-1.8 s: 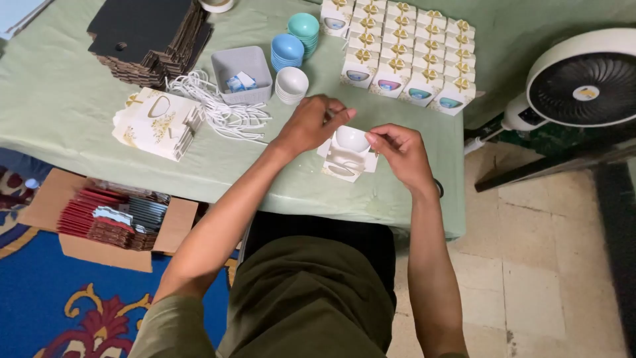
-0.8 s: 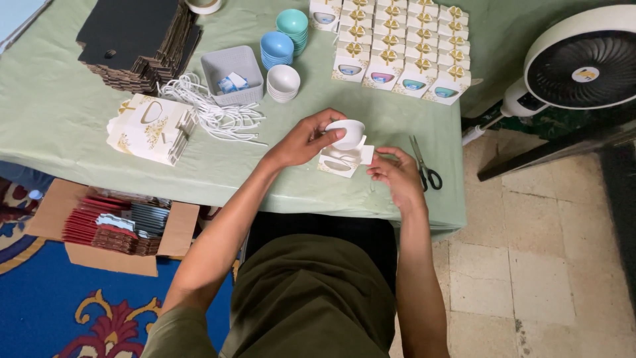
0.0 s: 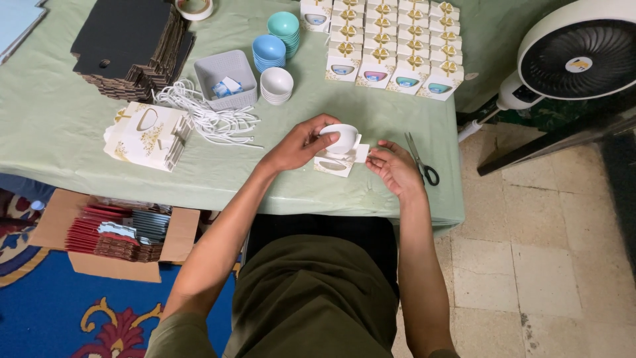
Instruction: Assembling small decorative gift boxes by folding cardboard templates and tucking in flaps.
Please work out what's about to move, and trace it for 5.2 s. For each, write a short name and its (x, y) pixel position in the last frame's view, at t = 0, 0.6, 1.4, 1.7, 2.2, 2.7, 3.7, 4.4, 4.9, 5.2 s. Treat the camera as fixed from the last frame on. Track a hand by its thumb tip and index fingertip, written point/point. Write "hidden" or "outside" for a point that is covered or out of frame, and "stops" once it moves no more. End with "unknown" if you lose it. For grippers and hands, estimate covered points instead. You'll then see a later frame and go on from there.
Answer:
white gift box with gold bow: (337, 161) (339, 161) (338, 161) (338, 161) (337, 162) (338, 158) (336, 147) (335, 143) (337, 139) (335, 136)
small white bowl: (339, 138) (341, 139) (339, 141) (340, 141) (337, 144) (339, 141) (327, 148) stops
left hand: (337, 137)/(344, 125) (339, 136)/(346, 127) (339, 139)/(346, 129) (339, 137)/(347, 129) (341, 137)/(349, 131) (320, 165)/(321, 150) (323, 132)/(324, 135) (322, 133)/(322, 123) (304, 126)/(307, 116) (265, 114)/(269, 112)
right hand: (372, 150)/(380, 142) (362, 152)/(367, 146) (362, 152)/(369, 143) (373, 149)/(381, 142) (354, 136)/(351, 127) (358, 132)/(352, 128) (341, 126)/(334, 125) (341, 120)/(341, 121) (344, 115)/(346, 113) (344, 108)/(347, 103)

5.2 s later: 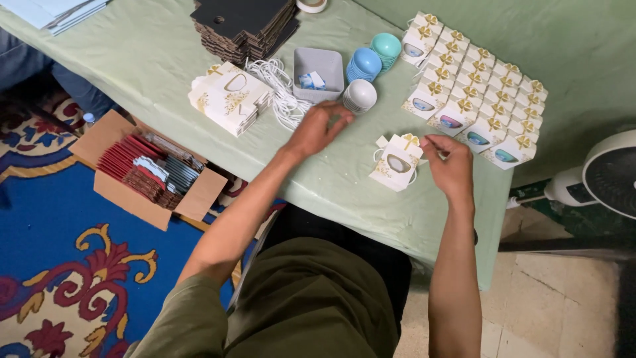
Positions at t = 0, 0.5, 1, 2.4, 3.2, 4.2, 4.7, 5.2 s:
left hand: (350, 119)/(353, 118) (304, 74)/(309, 76) (297, 87)/(296, 80) (306, 92)/(304, 82) (307, 92)/(302, 81) (308, 90)/(304, 80) (306, 88)/(303, 76) (310, 88)/(313, 69)
right hand: (422, 141)/(424, 138) (359, 99)/(355, 96) (315, 86)/(314, 80) (313, 86)/(312, 78) (309, 91)/(311, 84) (309, 85)/(311, 77) (307, 76)/(312, 73) (308, 79)/(314, 70)

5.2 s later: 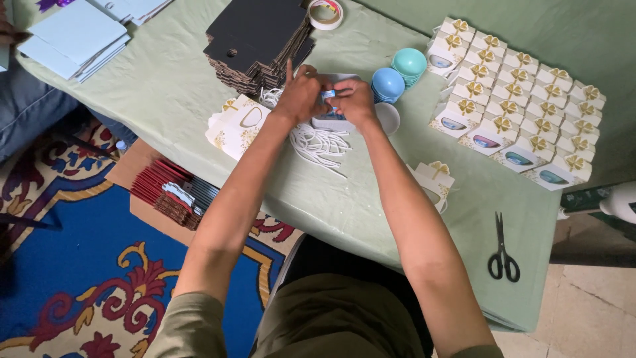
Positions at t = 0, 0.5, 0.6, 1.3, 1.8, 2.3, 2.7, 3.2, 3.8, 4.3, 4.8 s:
white gift box with gold bow: (432, 186) (432, 186) (432, 186) (427, 190) (432, 198) (435, 199) (435, 198) (435, 202) (429, 214) stops
small blue and white packet: (329, 94) (400, 121) (435, 131) (462, 173) (441, 209) (440, 209) (440, 216) (440, 216) hidden hidden hidden
left hand: (328, 109)/(331, 89) (385, 107)/(389, 98) (408, 119)/(411, 110) (431, 175)/(433, 170) (435, 184)/(437, 180) (434, 186)/(438, 182) (436, 184)/(439, 181) (433, 190)/(439, 190) (429, 231)/(428, 213) (410, 204)/(406, 197) (430, 216)/(426, 214)
right hand: (326, 99)/(332, 89) (397, 122)/(399, 108) (431, 129)/(434, 118) (457, 172)/(458, 163) (449, 190)/(443, 175) (452, 189)/(442, 179) (455, 191)/(443, 182) (487, 187)/(488, 185) (461, 222)/(470, 219) (463, 226)/(472, 222) (452, 225)/(459, 220)

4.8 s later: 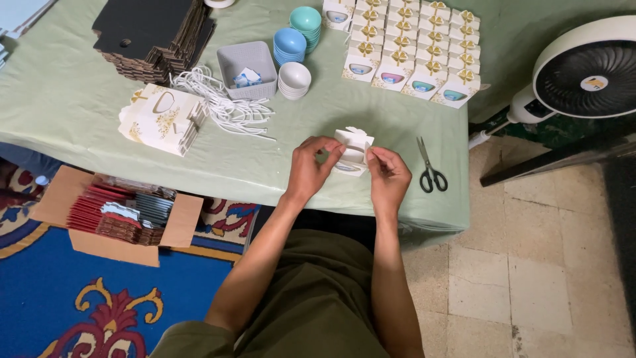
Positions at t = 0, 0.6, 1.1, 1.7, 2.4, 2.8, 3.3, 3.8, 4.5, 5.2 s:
left hand: (343, 148)/(340, 148) (344, 162)/(338, 159) (344, 157)/(339, 159) (345, 147)/(342, 150) (349, 155)/(346, 154) (350, 153)/(344, 147) (347, 152)/(342, 133) (352, 154)/(349, 139) (354, 159)/(352, 143) (351, 155)/(350, 145)
right hand: (368, 153)/(373, 147) (364, 154)/(377, 144) (362, 152)/(376, 142) (364, 148)/(366, 140) (359, 154)/(368, 136) (361, 157)/(368, 138) (365, 155)/(365, 147) (365, 161)/(364, 148) (355, 162)/(369, 143) (355, 158)/(360, 155)

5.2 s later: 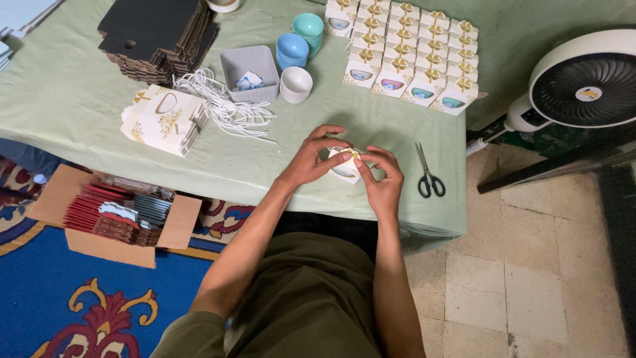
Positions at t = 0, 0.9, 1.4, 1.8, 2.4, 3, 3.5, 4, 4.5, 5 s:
left hand: (352, 158)/(350, 148) (345, 154)/(347, 145) (342, 151)/(346, 148) (341, 150)/(347, 146) (338, 149)/(345, 147) (340, 150)/(345, 146) (341, 150)/(347, 150) (344, 151)/(348, 151) (349, 159)/(346, 155) (348, 157)/(348, 155)
right hand: (355, 161)/(360, 158) (351, 166)/(359, 155) (353, 166)/(360, 154) (359, 163)/(361, 153) (354, 168)/(357, 157) (354, 167)/(355, 159) (353, 167)/(353, 159) (354, 167)/(353, 159) (353, 167)/(353, 160) (354, 150)/(348, 142)

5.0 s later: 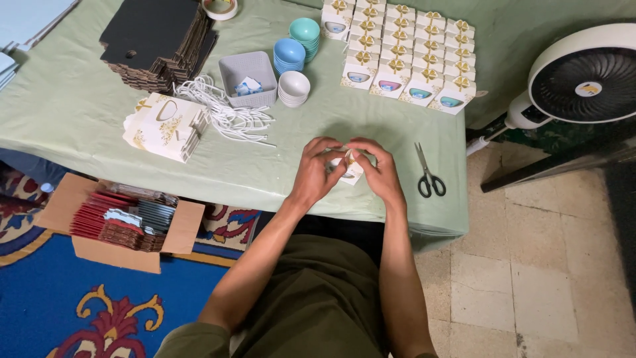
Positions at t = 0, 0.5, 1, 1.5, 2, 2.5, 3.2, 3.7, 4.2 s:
left hand: (346, 159)/(347, 157) (343, 155)/(343, 152) (339, 153)/(336, 141) (341, 148)/(339, 142) (340, 149)/(337, 143) (336, 151)/(330, 143) (334, 150)/(332, 141) stops
right hand: (353, 152)/(347, 144) (356, 157)/(354, 151) (353, 158)/(352, 154) (350, 160)/(355, 151) (351, 158)/(358, 157) (357, 147)/(370, 149) (365, 147)/(365, 166) (366, 146)/(367, 168) (362, 150)/(368, 161)

